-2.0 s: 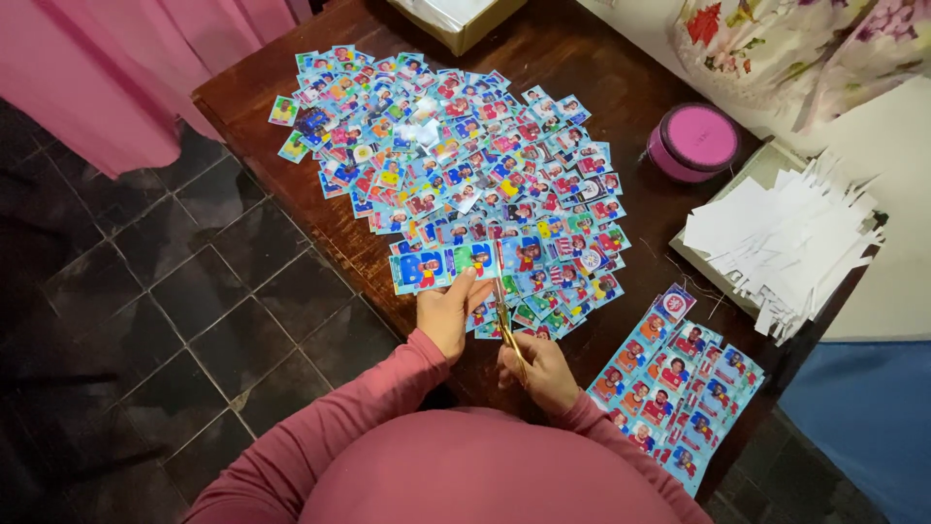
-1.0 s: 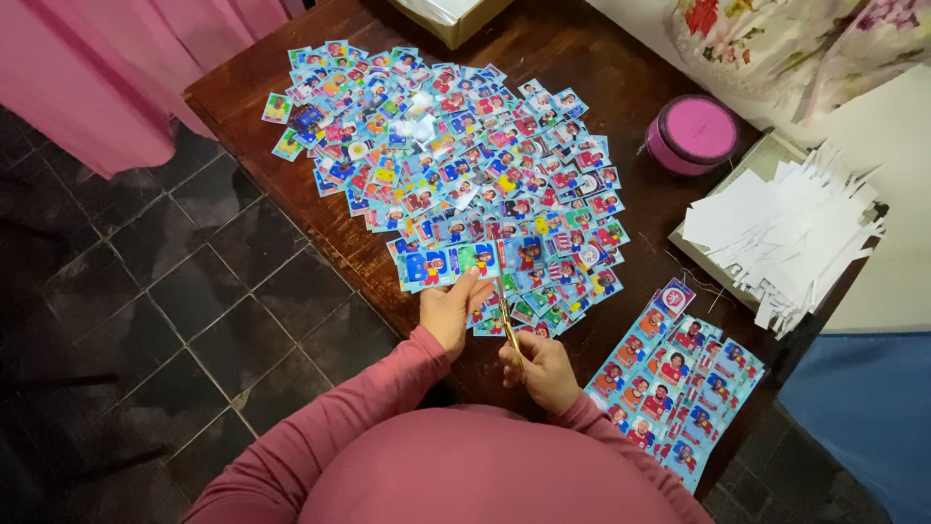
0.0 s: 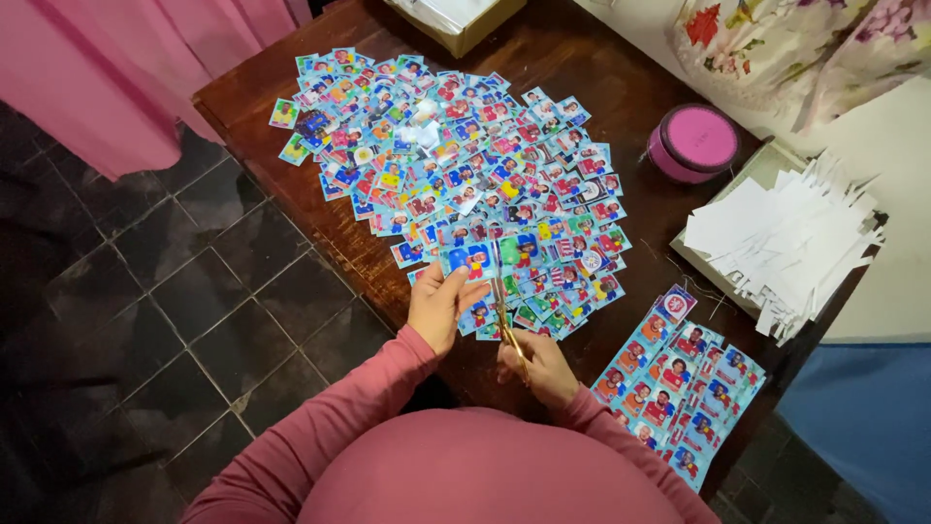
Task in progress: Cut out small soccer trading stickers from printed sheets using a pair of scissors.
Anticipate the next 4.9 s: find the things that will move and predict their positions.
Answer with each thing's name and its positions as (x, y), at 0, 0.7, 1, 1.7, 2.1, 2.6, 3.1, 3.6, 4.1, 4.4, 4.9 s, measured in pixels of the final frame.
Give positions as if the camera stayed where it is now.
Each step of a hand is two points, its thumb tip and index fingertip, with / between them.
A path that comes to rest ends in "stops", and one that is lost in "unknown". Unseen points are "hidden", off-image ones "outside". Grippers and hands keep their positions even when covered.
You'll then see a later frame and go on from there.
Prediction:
gold-handled scissors: (502, 311) (505, 310) (505, 309) (506, 309) (498, 340) (509, 329) (516, 326) (514, 319) stops
sticker strip with blue and green players: (468, 263) (471, 265) (472, 265) (472, 265) (412, 279) (448, 277) (455, 250) (468, 256) stops
left hand: (462, 271)/(467, 263) (466, 273)/(472, 267) (468, 272)/(473, 265) (468, 271)/(474, 265) (411, 284)/(411, 288) (446, 291)/(447, 285) (468, 270)/(471, 256) (481, 279)/(490, 260) stops
right hand: (505, 350)/(504, 362) (506, 350)/(507, 364) (506, 350)/(509, 363) (504, 349)/(506, 358) (495, 375)/(506, 385) (506, 368)/(510, 377) (515, 379)/(518, 374) stops

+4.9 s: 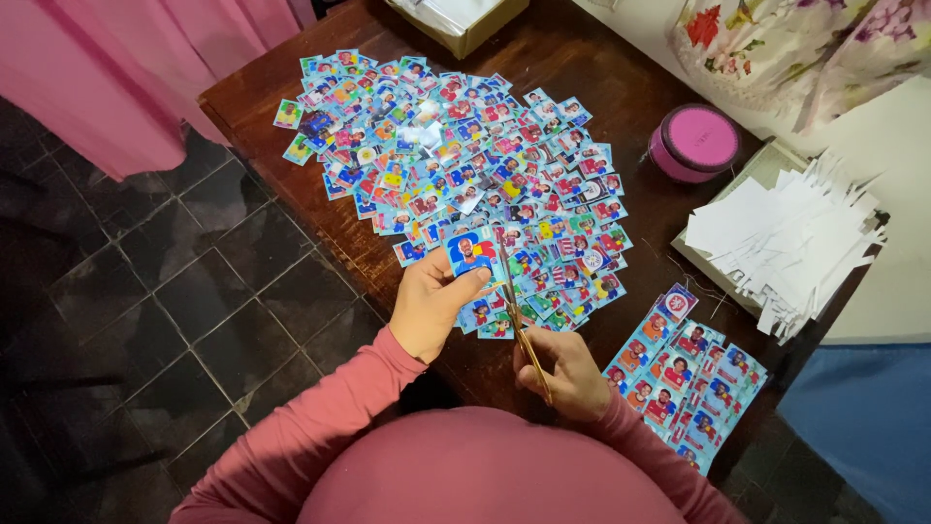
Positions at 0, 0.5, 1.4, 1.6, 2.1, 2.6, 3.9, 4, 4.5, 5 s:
gold-handled scissors: (515, 314) (517, 317) (524, 326) (521, 325) (526, 320) (675, 308) (808, 323) (808, 328) (814, 343) (670, 351)
sticker strip with blue and green players: (471, 253) (473, 253) (484, 264) (481, 265) (489, 260) (596, 239) hidden hidden hidden hidden
left hand: (484, 274)/(493, 253) (484, 273)/(492, 250) (492, 283)/(499, 271) (489, 285)/(497, 272) (497, 281)/(505, 267) (597, 261)/(609, 251) (567, 204)/(555, 191) (615, 210)/(608, 201) (718, 253)/(717, 237) (489, 303)/(486, 296)
right hand: (519, 373)/(527, 369) (516, 370)/(531, 373) (523, 382)/(534, 374) (519, 380)/(532, 374) (517, 373)/(532, 374) (660, 319)/(656, 332) (774, 354)/(822, 368) (777, 355)/(833, 360) (781, 374)/(858, 381) (648, 388)/(682, 388)

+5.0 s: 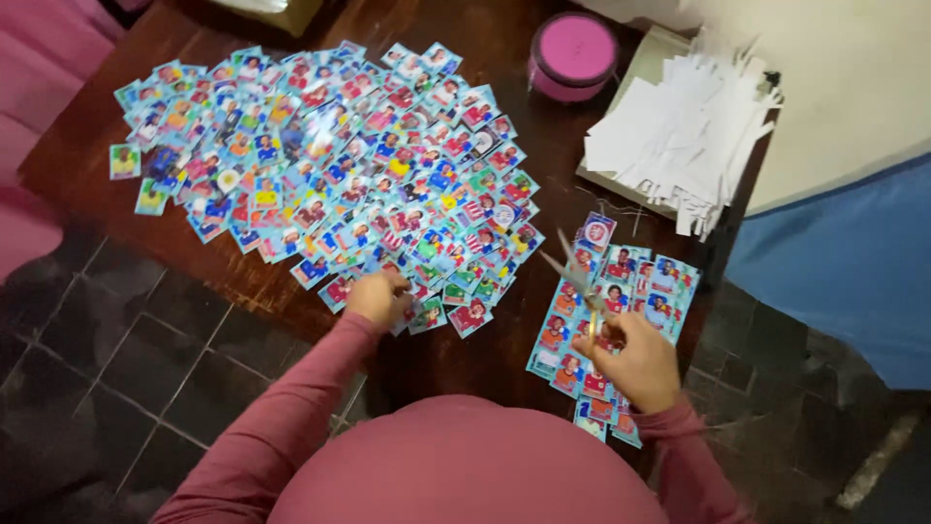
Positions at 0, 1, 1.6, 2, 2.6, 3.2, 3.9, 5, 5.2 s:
gold-handled scissors: (588, 295) (598, 213) (575, 223) (782, 195) (843, 196) (737, 218) (783, 209) (765, 226) (767, 229)
left hand: (409, 296)/(405, 290) (421, 344)/(420, 335) (384, 348)/(384, 339) (381, 336)/(378, 327) (376, 337)/(373, 329) (376, 335)/(372, 328) (394, 330)/(391, 321) (714, 243)/(714, 232) (712, 245)/(706, 239)
right hand: (575, 340)/(607, 328) (601, 240)/(614, 222) (599, 243)/(600, 232) (778, 223)/(790, 224) (790, 232)/(800, 234) (736, 257)/(749, 251) (747, 244)/(754, 245) (736, 263)/(743, 263) (737, 265)/(745, 261)

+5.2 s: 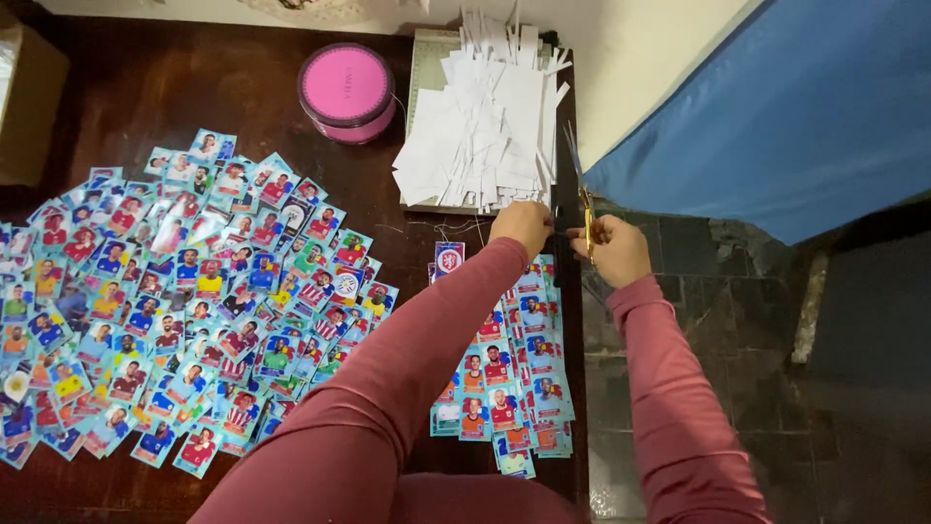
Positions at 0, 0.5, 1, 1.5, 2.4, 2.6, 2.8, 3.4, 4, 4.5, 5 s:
gold-handled scissors: (585, 198) (655, 208) (630, 291) (503, 397) (361, 256) (239, 310) (168, 358) (238, 469) (236, 454) (249, 442) (253, 442)
sticker strip with orange players and red crest: (448, 342) (448, 342) (448, 342) (446, 336) (283, 447) outside outside outside (82, 498) (97, 480) (100, 475)
left hand: (551, 228)/(545, 224) (558, 222)/(550, 227) (451, 238)/(451, 233) (449, 266)/(443, 238) (280, 394)/(254, 373) outside (150, 513)/(163, 523) (94, 495)/(90, 463) (133, 455)/(139, 424) (149, 440)/(146, 414) (152, 436)/(147, 410)
right hand: (575, 242)/(581, 235) (626, 248)/(637, 248) (603, 328)/(611, 325) (490, 424)/(500, 415) (354, 346)/(367, 326) (225, 394)/(238, 374) (172, 437)/(180, 414) (263, 521)/(290, 503) (252, 488)/(273, 486) (263, 476)/(283, 474) (263, 473)/(282, 471)

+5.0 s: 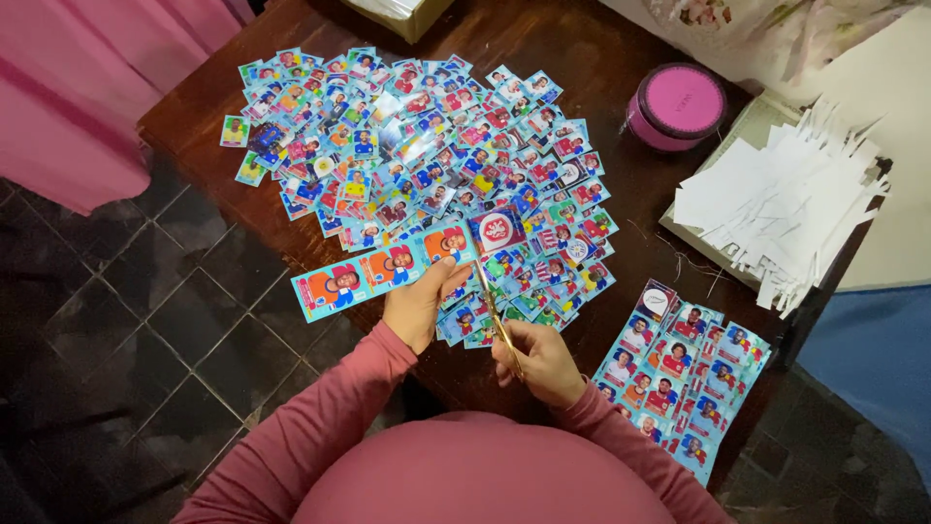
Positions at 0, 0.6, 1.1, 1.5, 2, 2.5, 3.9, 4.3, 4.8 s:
gold-handled scissors: (495, 317) (498, 311) (514, 298) (511, 296) (531, 290) (488, 324) (497, 320) (515, 328) (549, 271)
sticker strip with orange players and red crest: (409, 263) (415, 260) (429, 254) (412, 305) (443, 288) (432, 262) (435, 270) (414, 280) (470, 292)
left hand: (448, 261)/(446, 241) (453, 258)/(461, 243) (476, 255)/(489, 258) (462, 308)/(467, 295) (444, 296)/(442, 278) (438, 270)/(437, 256) (458, 271)/(466, 271) (439, 283)/(441, 276) (463, 301)/(467, 286)
right hand: (494, 345)/(496, 354) (497, 345)/(503, 358) (512, 329)/(509, 339) (502, 323)/(498, 327) (525, 319)/(524, 325) (491, 365)/(497, 375) (494, 348)/(496, 355) (508, 347)/(507, 353) (516, 303)/(526, 296)

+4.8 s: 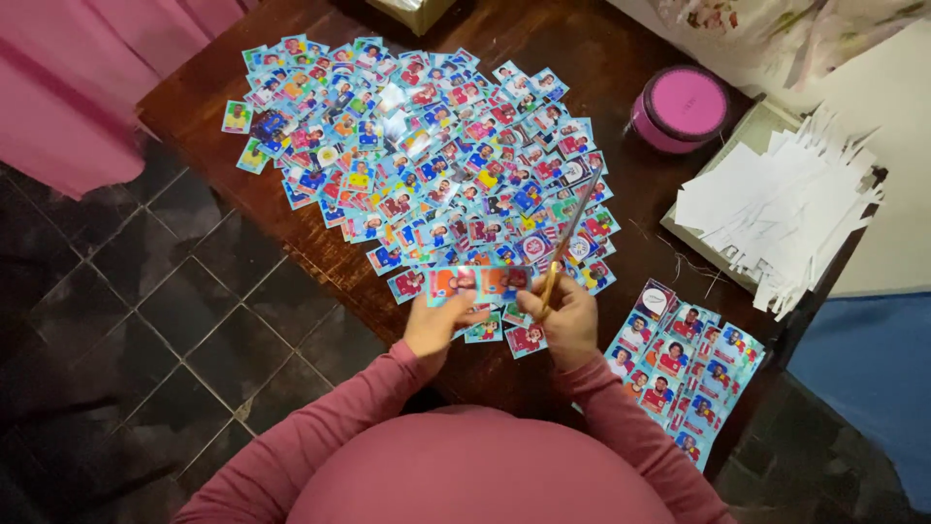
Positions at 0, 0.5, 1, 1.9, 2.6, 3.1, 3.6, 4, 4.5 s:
gold-handled scissors: (556, 265) (502, 323) (494, 311) (495, 309) (553, 281) (598, 283) (622, 306) (704, 341) (644, 274)
sticker strip with orange players and red crest: (476, 284) (462, 238) (469, 243) (463, 247) (484, 259) stops
left hand: (469, 293)/(473, 278) (446, 254)/(449, 244) (455, 258)/(460, 249) (459, 259)/(459, 249) (458, 311)/(458, 310) (448, 308)/(447, 303) (485, 257)/(506, 252) (480, 252)/(489, 244) (467, 279)/(455, 260)
right hand: (522, 296)/(532, 290) (506, 379)/(514, 374) (497, 350)/(501, 358) (497, 350)/(503, 361) (542, 293)/(552, 309) (578, 315)/(612, 319) (600, 343)/(632, 349) (673, 373)/(697, 373) (658, 306)/(670, 290)

